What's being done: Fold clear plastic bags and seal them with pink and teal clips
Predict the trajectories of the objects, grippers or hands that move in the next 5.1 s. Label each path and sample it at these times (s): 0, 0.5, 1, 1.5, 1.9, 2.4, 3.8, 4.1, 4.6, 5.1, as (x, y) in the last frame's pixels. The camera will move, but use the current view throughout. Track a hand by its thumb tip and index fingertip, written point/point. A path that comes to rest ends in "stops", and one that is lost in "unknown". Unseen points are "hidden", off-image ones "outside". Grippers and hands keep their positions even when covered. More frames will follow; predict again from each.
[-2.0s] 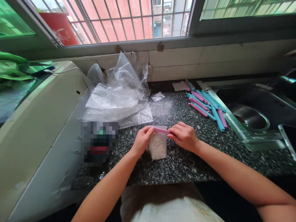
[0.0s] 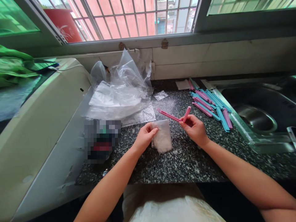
small clear bag with white contents: (162, 137) (160, 138) (160, 138) (161, 139) (164, 140) (165, 142) (165, 144) (165, 145) (168, 131) (167, 143)
pink sealing clip: (178, 119) (166, 122) (168, 125) (163, 128) (165, 129) (165, 129) (166, 129) (167, 130) (173, 119) (164, 130)
left hand: (161, 129)/(157, 128) (160, 129)/(159, 129) (160, 128)/(159, 127) (160, 128)/(158, 127) (163, 130)/(161, 130) (164, 131)/(162, 131) (163, 129)/(156, 135) (163, 129)/(158, 133) (166, 133)/(162, 136) (165, 132)/(161, 129)
right hand: (179, 122)/(181, 121) (175, 126)/(176, 126) (174, 130)/(174, 129) (175, 132)/(174, 125) (174, 130)/(174, 126) (174, 132)/(173, 127) (173, 132)/(173, 133) (173, 134)/(172, 133) (180, 125)/(179, 126) (175, 131)/(174, 130)

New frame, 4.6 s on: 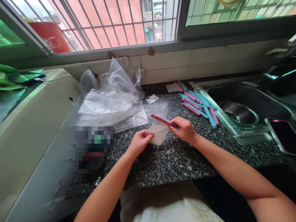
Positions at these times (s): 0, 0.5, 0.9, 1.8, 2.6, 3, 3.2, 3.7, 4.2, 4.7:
small clear bag with white contents: (158, 132) (157, 144) (153, 139) (153, 145) (172, 91) (173, 87) stops
pink sealing clip: (162, 120) (154, 131) (153, 128) (154, 131) (179, 87) (180, 84) stops
small empty clear bag: (152, 99) (152, 99) (152, 99) (152, 99) (152, 99) (152, 99) (152, 99) (152, 99) (160, 101) (161, 128)
left hand: (157, 135)/(153, 138) (155, 134)/(152, 131) (148, 129)/(146, 129) (152, 131)/(150, 133) (171, 90)/(168, 87) (173, 91)/(171, 89) (173, 92)/(171, 91) (161, 95)/(159, 94) (155, 101)/(156, 102) (162, 126)/(158, 126)
right hand: (169, 126)/(169, 127) (165, 132)/(165, 131) (161, 139)/(163, 142) (163, 134)/(164, 132) (183, 91)/(184, 92) (182, 87)/(185, 88) (181, 88)/(185, 88) (175, 89)/(175, 89) (165, 100)/(164, 100) (164, 124)/(165, 127)

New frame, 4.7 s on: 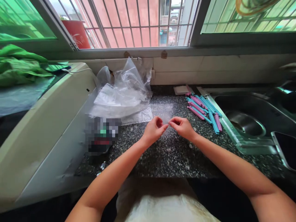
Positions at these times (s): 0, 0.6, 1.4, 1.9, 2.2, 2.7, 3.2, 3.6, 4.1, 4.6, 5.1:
small empty clear bag: (166, 125) (163, 140) (161, 140) (162, 133) (161, 134) (158, 131) (155, 129) (156, 129) (152, 129) (154, 133) (153, 134)
pink sealing clip: (196, 113) (196, 113) (196, 113) (196, 113) (196, 113) (196, 113) (193, 111) (185, 110) (169, 115) (160, 126) (158, 127)
left hand: (167, 124)/(163, 123) (160, 135)/(158, 138) (158, 133)/(156, 136) (161, 133)/(159, 135) (160, 132)/(158, 135) (157, 130)/(154, 131) (156, 128)/(155, 125) (156, 125)/(157, 126) (151, 122)/(152, 124) (154, 127)/(155, 128) (151, 122)/(153, 129)
right hand: (169, 122)/(169, 125) (165, 132)/(167, 134) (164, 133)/(166, 136) (166, 131)/(169, 136) (165, 133)/(166, 136) (192, 113)/(191, 114) (196, 114)/(196, 115) (190, 114)/(189, 114) (177, 118)/(173, 118) (164, 128)/(165, 129) (163, 130)/(164, 128)

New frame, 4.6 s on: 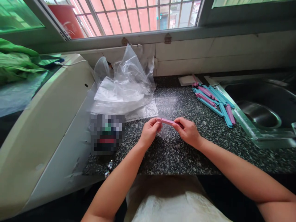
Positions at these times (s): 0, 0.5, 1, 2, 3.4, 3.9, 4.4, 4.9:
small empty clear bag: (162, 129) (161, 131) (160, 131) (156, 128) (162, 128) (162, 127) (162, 130) (164, 129)
pink sealing clip: (167, 122) (165, 123) (165, 123) (179, 119) (169, 123) (169, 125) (163, 123) (161, 122)
left hand: (161, 123)/(162, 124) (158, 118)/(160, 125) (157, 119)/(159, 125) (152, 116)/(153, 121) (162, 123)/(159, 124) (160, 121)/(157, 128) (161, 122)/(159, 131) (163, 124)/(162, 128)
right hand: (173, 124)/(173, 125) (171, 126)/(172, 124) (174, 126)/(173, 126) (179, 121)/(179, 120) (173, 125)/(172, 126) (175, 126)/(174, 125) stops

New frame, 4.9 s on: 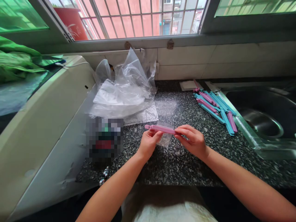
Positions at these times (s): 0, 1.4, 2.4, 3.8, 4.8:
left hand: (163, 131)/(163, 134) (167, 135)/(164, 136) (167, 132)/(165, 137) (168, 135)/(161, 140) (162, 128)/(159, 130)

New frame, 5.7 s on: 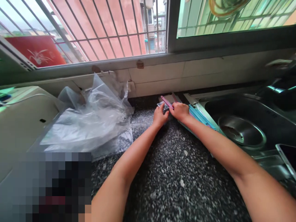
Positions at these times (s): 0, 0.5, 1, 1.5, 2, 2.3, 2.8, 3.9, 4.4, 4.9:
small empty clear bag: (163, 107) (164, 100) stops
pink sealing clip: (167, 102) (170, 97) (170, 100) stops
large clear plastic bag: hidden hidden hidden hidden (89, 132) (85, 133) (107, 179) outside (157, 200) (157, 161)
left hand: (167, 112)/(164, 104) (167, 106)/(165, 102) (157, 115)/(158, 115) (141, 143)/(143, 142) (76, 121)/(78, 118) (68, 122)/(73, 122) outside outside (133, 159)/(133, 155) (162, 192)/(162, 181)
right hand: (170, 107)/(173, 108) (170, 102)/(173, 98) (164, 119)/(165, 120) (146, 132)/(146, 133) (96, 115)/(91, 112) (92, 118)/(89, 118) (126, 175)/(130, 160) (191, 176)/(193, 176) (161, 145)/(162, 149) (166, 128)/(166, 131)

